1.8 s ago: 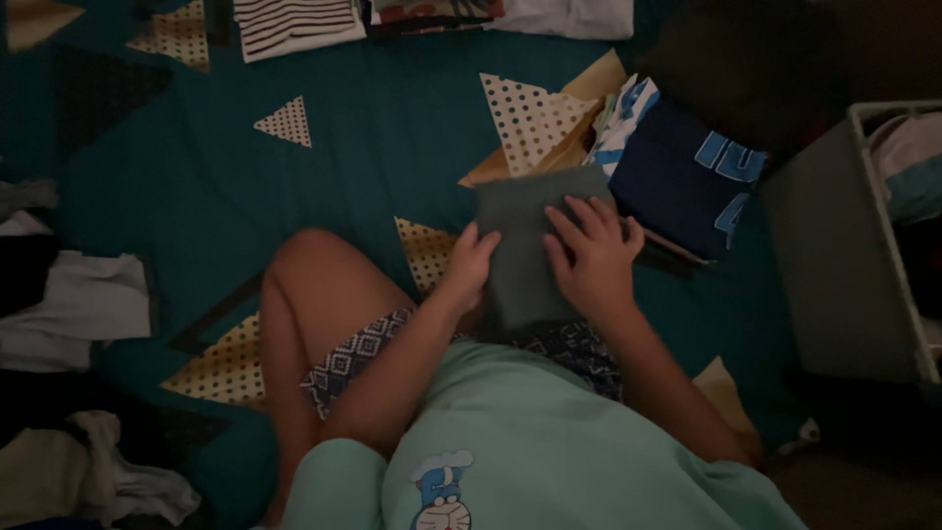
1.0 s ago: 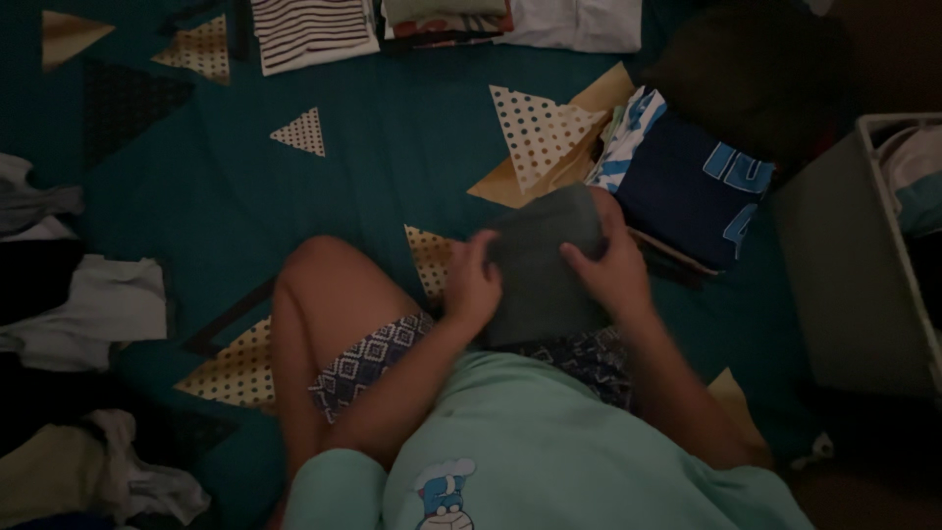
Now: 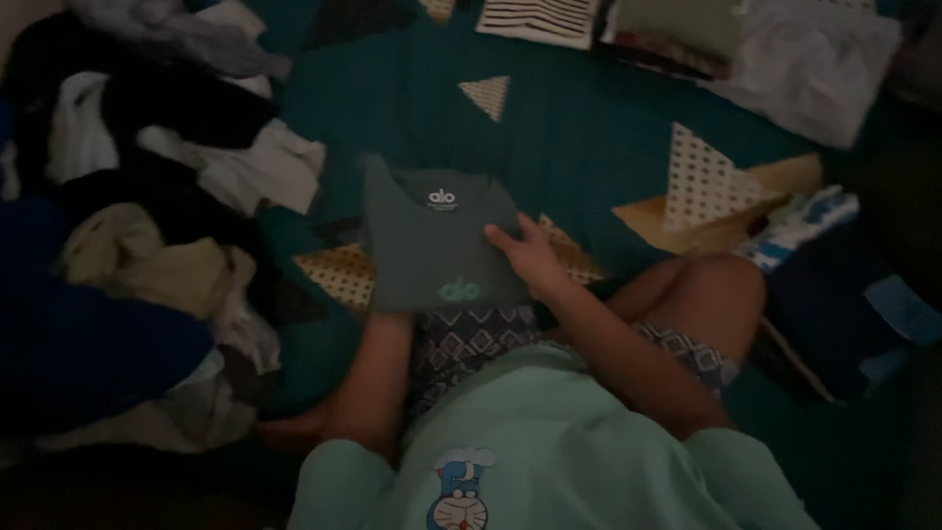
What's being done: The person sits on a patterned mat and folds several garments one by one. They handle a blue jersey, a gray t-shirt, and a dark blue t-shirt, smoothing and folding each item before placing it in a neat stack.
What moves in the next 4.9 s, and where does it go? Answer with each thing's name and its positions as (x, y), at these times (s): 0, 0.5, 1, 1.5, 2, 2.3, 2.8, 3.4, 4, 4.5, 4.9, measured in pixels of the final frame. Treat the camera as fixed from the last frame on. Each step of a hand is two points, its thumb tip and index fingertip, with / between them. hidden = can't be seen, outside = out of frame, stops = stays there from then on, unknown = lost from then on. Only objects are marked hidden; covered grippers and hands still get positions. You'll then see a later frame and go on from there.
gray alo t-shirt: (442, 243) (445, 240) (449, 247) (443, 237) (449, 240) (453, 242) (452, 232) (451, 224) (441, 217) (495, 72) outside
left hand: (407, 209)/(418, 200) (390, 249)/(375, 246) (371, 254)/(372, 255) (366, 224)/(362, 224) (368, 217)/(367, 232) (368, 202)/(366, 210) (403, 220)/(383, 189) (450, 248)/(411, 207) (383, 202)/(366, 192) (437, 21)/(415, 7) outside
right hand: (488, 224)/(508, 213) (483, 218)/(499, 197) (492, 226)/(503, 231) (501, 229)/(510, 249) (502, 210)/(511, 221) (495, 181)/(504, 183) (469, 200)/(480, 168) (445, 232)/(460, 192) (482, 182)/(500, 179) (542, 7)/outside outside

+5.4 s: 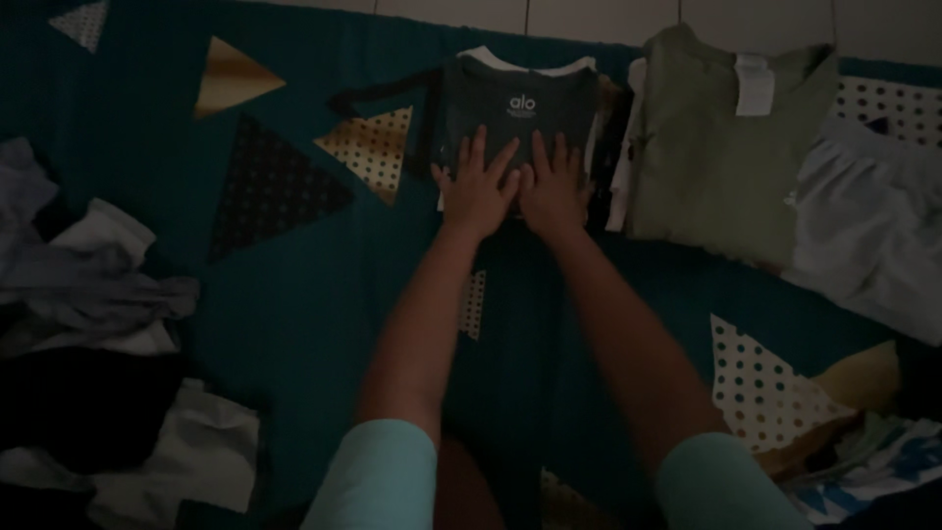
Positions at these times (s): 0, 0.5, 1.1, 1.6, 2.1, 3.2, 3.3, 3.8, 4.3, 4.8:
gray alo t-shirt: (520, 135) (504, 58) stops
dark blue t-shirt with light blue print: outside outside outside outside outside (412, 463) (429, 466) (526, 388) (629, 471) (620, 441)
left hand: (519, 176)/(515, 145) (424, 291)/(388, 247) outside outside outside outside outside (353, 489)/(336, 472) outside outside
right hand: (525, 169)/(539, 138) (427, 292)/(427, 242) outside outside outside outside outside outside/(681, 521) outside outside

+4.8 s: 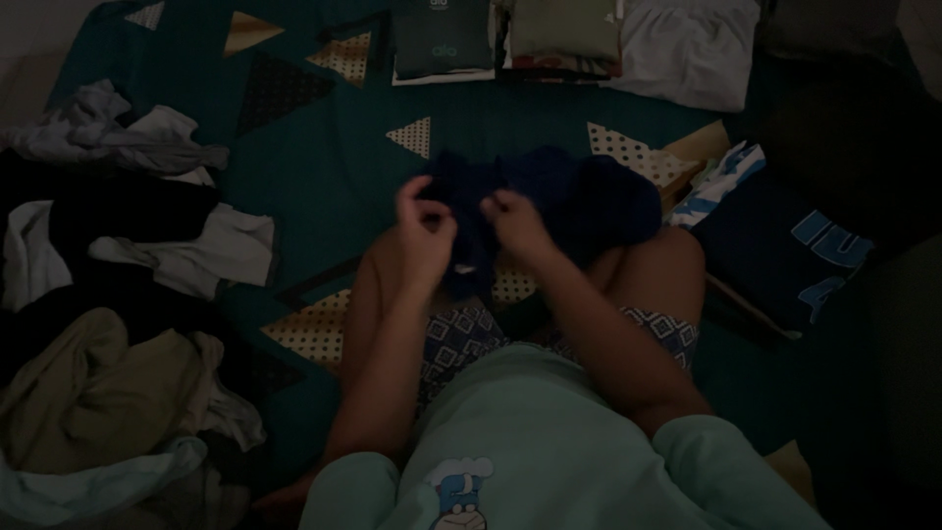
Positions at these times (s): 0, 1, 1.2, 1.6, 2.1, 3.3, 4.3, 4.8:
dark blue t-shirt with light blue print: (537, 203) (520, 236) (514, 237) (547, 222) (544, 193) (513, 221) (542, 208) (524, 212)
left hand: (453, 215)/(421, 177) (457, 194)/(432, 174) (432, 182)/(403, 171) (533, 226)/(497, 198) (521, 195)/(459, 157) (465, 145)/(459, 129) (514, 111)/(531, 121) (446, 168)/(438, 149)
right hand: (488, 205)/(494, 202) (501, 214)/(508, 182) (547, 192)/(551, 180) (587, 173)/(570, 161) (507, 205)/(515, 158) (548, 159)/(549, 159) (537, 171)/(552, 139) (615, 133)/(607, 122)

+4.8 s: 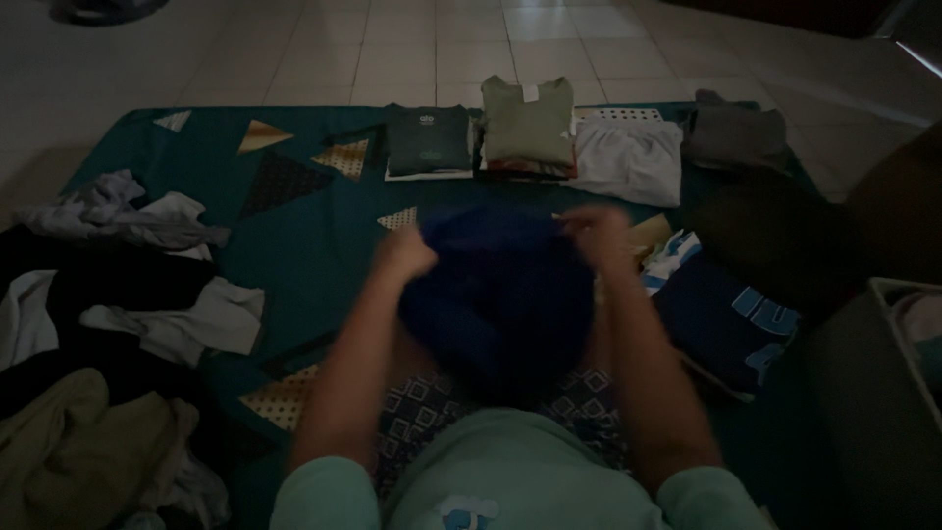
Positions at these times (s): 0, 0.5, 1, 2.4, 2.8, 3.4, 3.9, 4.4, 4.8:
dark blue t-shirt with light blue print: (497, 294) (504, 284) (511, 274) (496, 299) (524, 243) (507, 286) (513, 273) (518, 275) (490, 228)
left hand: (429, 256)/(423, 240) (473, 200)/(478, 202) (468, 226)/(437, 221) (476, 241)/(456, 234) (378, 233)/(358, 231) (510, 302)/(493, 285) (529, 295)/(518, 282) (451, 204)/(457, 202) (374, 184)/(371, 198)
right hand: (572, 229)/(565, 221) (500, 257)/(492, 248) (542, 216)/(529, 223) (537, 228)/(536, 226) (726, 99)/(715, 110) (588, 218)/(596, 210) (558, 294)/(573, 274) (644, 196)/(627, 189) (667, 185)/(662, 179)

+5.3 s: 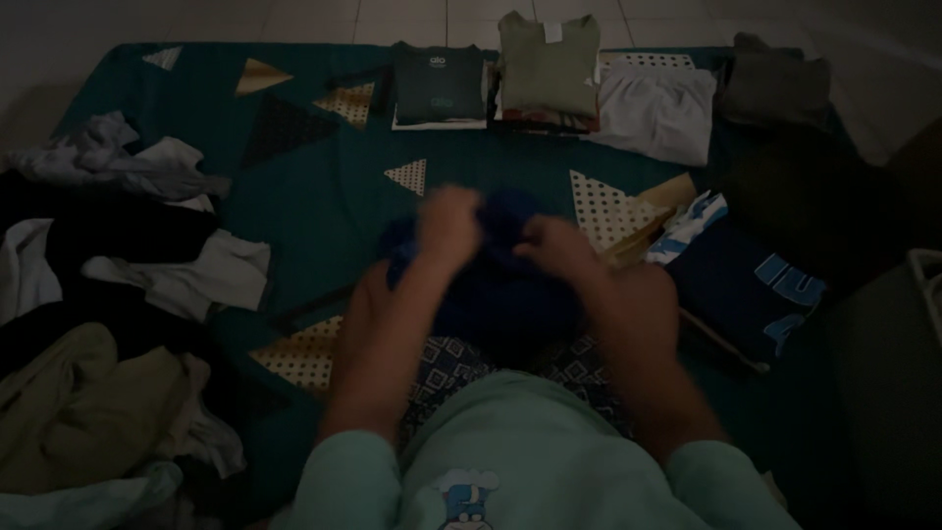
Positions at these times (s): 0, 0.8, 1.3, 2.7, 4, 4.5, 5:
dark blue t-shirt with light blue print: (493, 280) (508, 236) (512, 246) (562, 231) (427, 131) (447, 242) (451, 249)
left hand: (463, 222)/(470, 217) (504, 114)/(500, 112) (534, 123)/(533, 96) (479, 272)/(484, 259) (248, 89)/(220, 53) (443, 258)/(415, 252) (446, 275)/(435, 271)
right hand: (525, 255)/(532, 241) (555, 160)/(555, 164) (549, 178)/(532, 185) (712, 122)/(646, 114) (657, 133)/(679, 89) (592, 197)/(582, 169) (584, 204)/(577, 190)

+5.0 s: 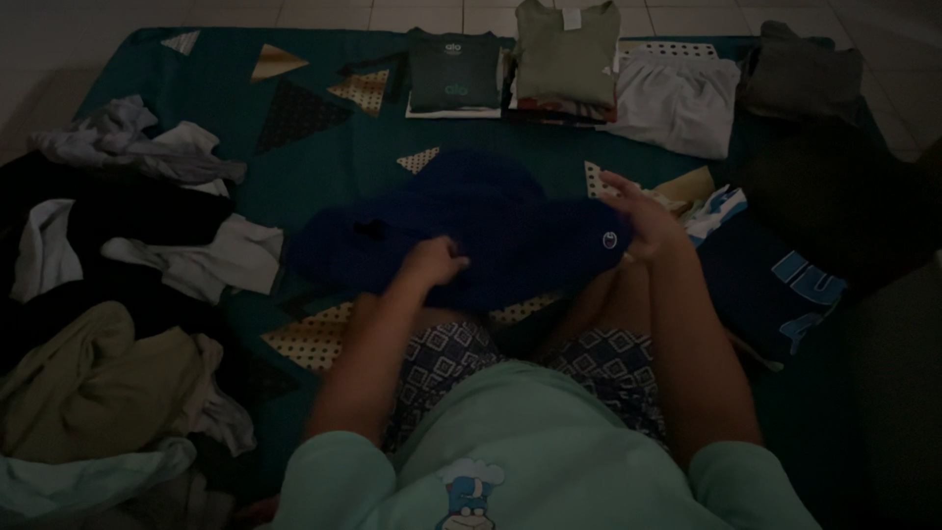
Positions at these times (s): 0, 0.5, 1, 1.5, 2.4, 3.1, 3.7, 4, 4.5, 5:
dark blue t-shirt with light blue print: (471, 236) (483, 242) (492, 219) (476, 193) (356, 181) (376, 267) (396, 284) (386, 288) (382, 285) (361, 278)
left hand: (466, 262)/(454, 258) (436, 213)/(448, 212) (414, 180)/(405, 177) (389, 148)/(388, 127) (255, 42)/outside (190, 188)/(175, 185) (219, 188)/(194, 187) (205, 197)/(177, 203) (185, 206)/(147, 218) (135, 234)/(94, 249)
right hand: (609, 193)/(602, 178) (658, 208)/(660, 191) (693, 173)/(709, 156) (637, 154)/(650, 132) (457, 237)/(494, 213) (580, 242)/(584, 235) (528, 284)/(543, 261) (551, 210)/(555, 207) (498, 246)/(525, 229) (532, 231)/(542, 237)

